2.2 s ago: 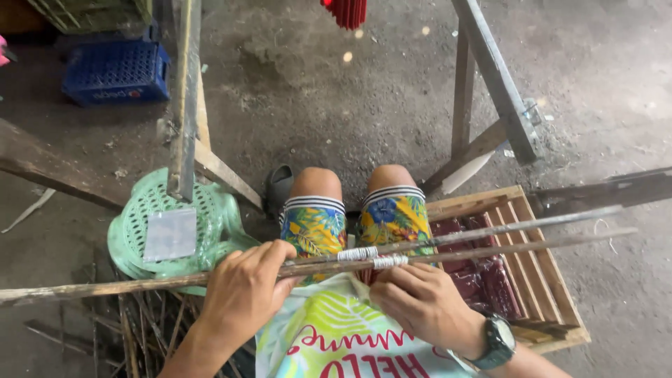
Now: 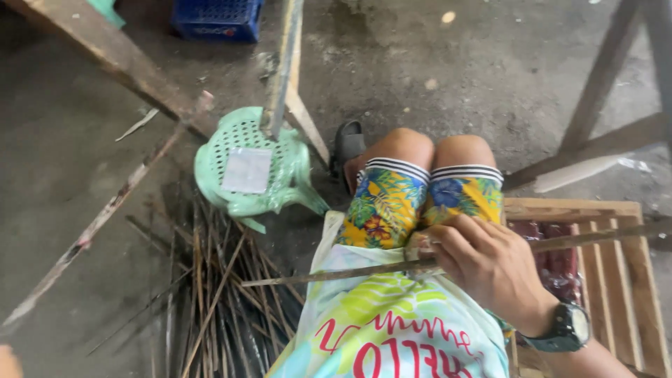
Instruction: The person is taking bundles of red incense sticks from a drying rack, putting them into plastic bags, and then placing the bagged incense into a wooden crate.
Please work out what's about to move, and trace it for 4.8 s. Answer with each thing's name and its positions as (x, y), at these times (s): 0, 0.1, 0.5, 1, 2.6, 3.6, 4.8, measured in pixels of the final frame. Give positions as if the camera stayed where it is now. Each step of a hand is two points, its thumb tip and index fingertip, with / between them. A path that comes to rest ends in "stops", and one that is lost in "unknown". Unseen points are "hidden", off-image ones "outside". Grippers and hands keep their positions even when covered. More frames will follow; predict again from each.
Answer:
bagged bundle of red incense sticks: (422, 250) (418, 249) (422, 248) (438, 251) (438, 252) (515, 164) (498, 163)
long brown wooden rod: (457, 256) (449, 254) (525, 234) (412, 260) hidden hidden hidden
right hand: (428, 245)/(432, 237) (428, 243)/(432, 235) (430, 233)/(429, 228) (475, 243)/(464, 224) (472, 249)/(468, 229) (593, 162)/(581, 155) (522, 139)/(519, 122)

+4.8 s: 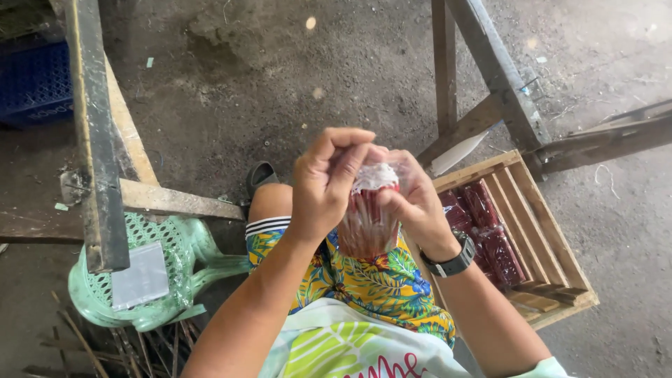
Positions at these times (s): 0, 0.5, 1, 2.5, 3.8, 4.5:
bagged bundle of red incense sticks: (370, 210) (378, 200) (431, 212) (460, 232) (462, 247) (462, 247)
bundle of red incense sticks with white loops: hidden hidden hidden hidden outside (333, 127)
bundle of red incense sticks with white loops: hidden hidden hidden hidden outside (320, 120)
left hand: (368, 149)/(375, 137) (392, 183)/(379, 150) (457, 212)/(441, 164) (250, 197)/(233, 191) unknown
right hand: (373, 193)/(369, 168) (373, 213)/(373, 195) (440, 234)/(428, 207) (447, 245)/(446, 239) (366, 199)/(355, 196) (381, 166)/(370, 142)

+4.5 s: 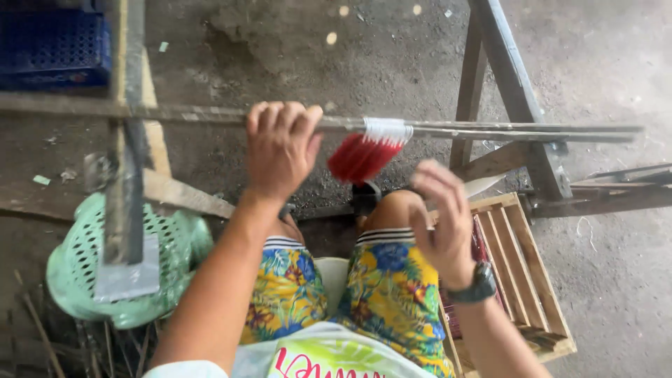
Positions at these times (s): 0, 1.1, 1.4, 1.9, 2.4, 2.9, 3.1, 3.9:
long brown wooden rod: (326, 126) (252, 165) (263, 164) (309, 164) stops
long gray speckled wooden rod: (326, 120) (248, 159) (260, 158) (303, 156) stops
bundle of red incense sticks with white loops: (370, 155) (375, 194) (366, 169) (390, 187) stops
bundle of red incense sticks with white loops: (357, 147) (363, 185) (355, 166) (369, 175) stops
clear plastic bag: (128, 268) (132, 270) (129, 275) (98, 302) (304, 308) (339, 297) (325, 289) (360, 261)
left hand: (322, 132)/(317, 110) (131, 278)/(127, 280) (97, 264)/(94, 272) (100, 282)/(101, 280) (295, 271)/(298, 268) (333, 280)/(332, 282) (299, 256)/(301, 267) (384, 310)/(365, 300)
right hand: (416, 203)/(410, 179) (412, 170)/(419, 152) (408, 169)/(419, 151) (411, 182)/(421, 159) (333, 306)/(324, 286) (345, 306)/(349, 300) (366, 296)/(360, 296) (368, 278)/(369, 281)

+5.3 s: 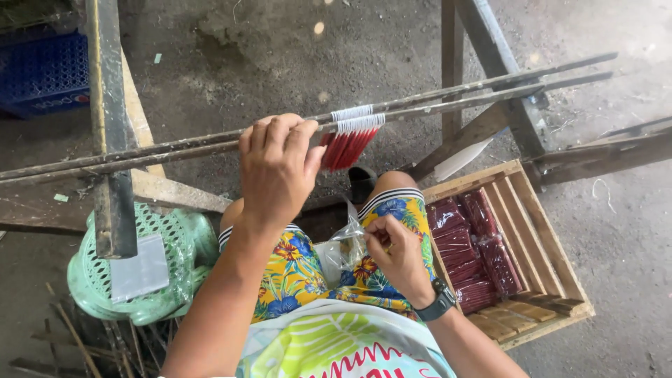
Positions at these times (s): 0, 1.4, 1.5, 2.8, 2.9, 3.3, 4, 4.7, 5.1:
long brown wooden rod: (315, 130) (295, 136) stops
long gray speckled wooden rod: (315, 121) (305, 105) stops
bundle of red incense sticks with white loops: (350, 144) (341, 171) (342, 174) (352, 161) (354, 162) (352, 166) (352, 164) (345, 151) (342, 150)
bundle of red incense sticks with white loops: (336, 131) (339, 108) stops
clear plastic bag: (346, 244) (381, 228) (384, 221) (360, 226) (360, 226) (359, 222) (355, 210) (335, 186) (324, 182)
left hand: (323, 144)/(314, 129) (360, 186)/(363, 176) (354, 197)/(363, 183) (373, 169)/(371, 156) (375, 171)/(372, 156) (375, 175)/(372, 162) (337, 188)/(339, 194) (328, 167)/(331, 158) (319, 149)/(315, 140)
right hand: (370, 236)/(369, 234) (408, 218)/(406, 218) (412, 213)/(410, 213) (381, 209)/(379, 213) (381, 206)/(379, 210) (376, 190)/(373, 195) (369, 175)/(367, 178) (344, 177)/(339, 163) (338, 190)/(336, 184)

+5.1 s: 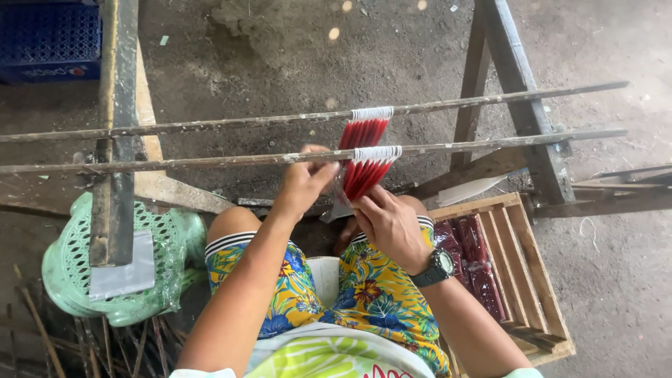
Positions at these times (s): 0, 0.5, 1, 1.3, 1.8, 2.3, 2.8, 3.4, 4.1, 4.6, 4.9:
long gray speckled wooden rod: (315, 118) (315, 118) (295, 141) (298, 148) (276, 111) (276, 112) (273, 120) (274, 140) (275, 143) (281, 149) (292, 147)
bundle of red incense sticks with white loops: (366, 175) (371, 180) (370, 179) (372, 177) (373, 174) (379, 162) (377, 166) (378, 170) (378, 169) (375, 175) (376, 179)
bundle of red incense sticks with white loops: (364, 129) (367, 133) (328, 184) (334, 193) (329, 164) (334, 152) (330, 160) (334, 168) (341, 171) (347, 173) (349, 177)
clear plastic bag: (342, 205) (350, 212) (353, 205) (358, 208) (363, 231) hidden hidden (359, 217) (355, 218) (353, 224) (354, 223)
left hand: (338, 168)/(333, 158) (380, 149)/(377, 134) (350, 191)/(347, 180) (351, 210)/(346, 200) (348, 164)/(350, 157) (354, 143)/(336, 133) (348, 150)/(333, 146) (363, 164)/(350, 166) (374, 189)/(363, 181) (350, 196)/(338, 176) (313, 184)/(310, 133)
right hand: (356, 215)/(353, 209) (367, 226)/(366, 221) (364, 220)/(366, 212) (364, 220)/(369, 217) (364, 220)/(369, 220) (361, 224)/(356, 205) (372, 222)/(363, 213) (373, 209)/(371, 206) (373, 204)/(368, 202) (373, 203)/(366, 201) (375, 208)/(368, 206)

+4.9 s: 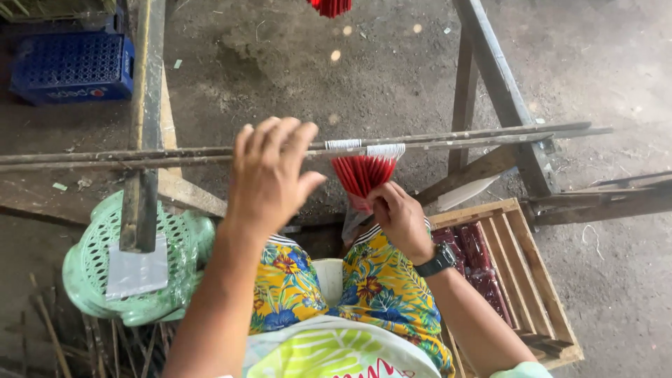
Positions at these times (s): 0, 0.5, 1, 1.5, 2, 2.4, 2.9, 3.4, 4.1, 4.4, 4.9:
long brown wooden rod: (310, 155) (310, 169) (282, 276) (306, 305) (298, 350) (298, 350) (292, 364) (252, 352) (204, 377) outside (197, 368)
long gray speckled wooden rod: (299, 147) (297, 161) (278, 260) (299, 289) (291, 333) (292, 335) (285, 348) (246, 334) (192, 352) (193, 352) (198, 330)
bundle of red incense sticks with white loops: (376, 176) (388, 184) (362, 288) (380, 322) (374, 366) (369, 359) outside (363, 353) (356, 367) (354, 372) (346, 347)
bundle of red incense sticks with white loops: (352, 175) (354, 187) (318, 294) (339, 324) (336, 358) (334, 356) (334, 377) (342, 355) (337, 368) (336, 371) (334, 354)
clear plastic bag: (357, 218) (359, 234) (350, 340) (357, 359) outside outside outside (352, 360) (347, 373) outside (340, 359)
left hand: (319, 179)/(315, 131) (288, 183)/(281, 160) (246, 301)/(207, 301) (263, 338)/(232, 323) (274, 374)/(256, 341) outside/(266, 348) (280, 359)/(267, 356) outside/(183, 349) outside/(24, 358) (118, 368)/outside outside
right hand: (376, 204)/(370, 201) (373, 211)/(366, 213) (385, 315)/(369, 304) (399, 355)/(384, 345) outside (362, 369)/(367, 352) (323, 367)/(331, 352) (372, 326)/(368, 314) (355, 339)/(339, 327) (352, 340)/(333, 337) (345, 349)/(352, 326)

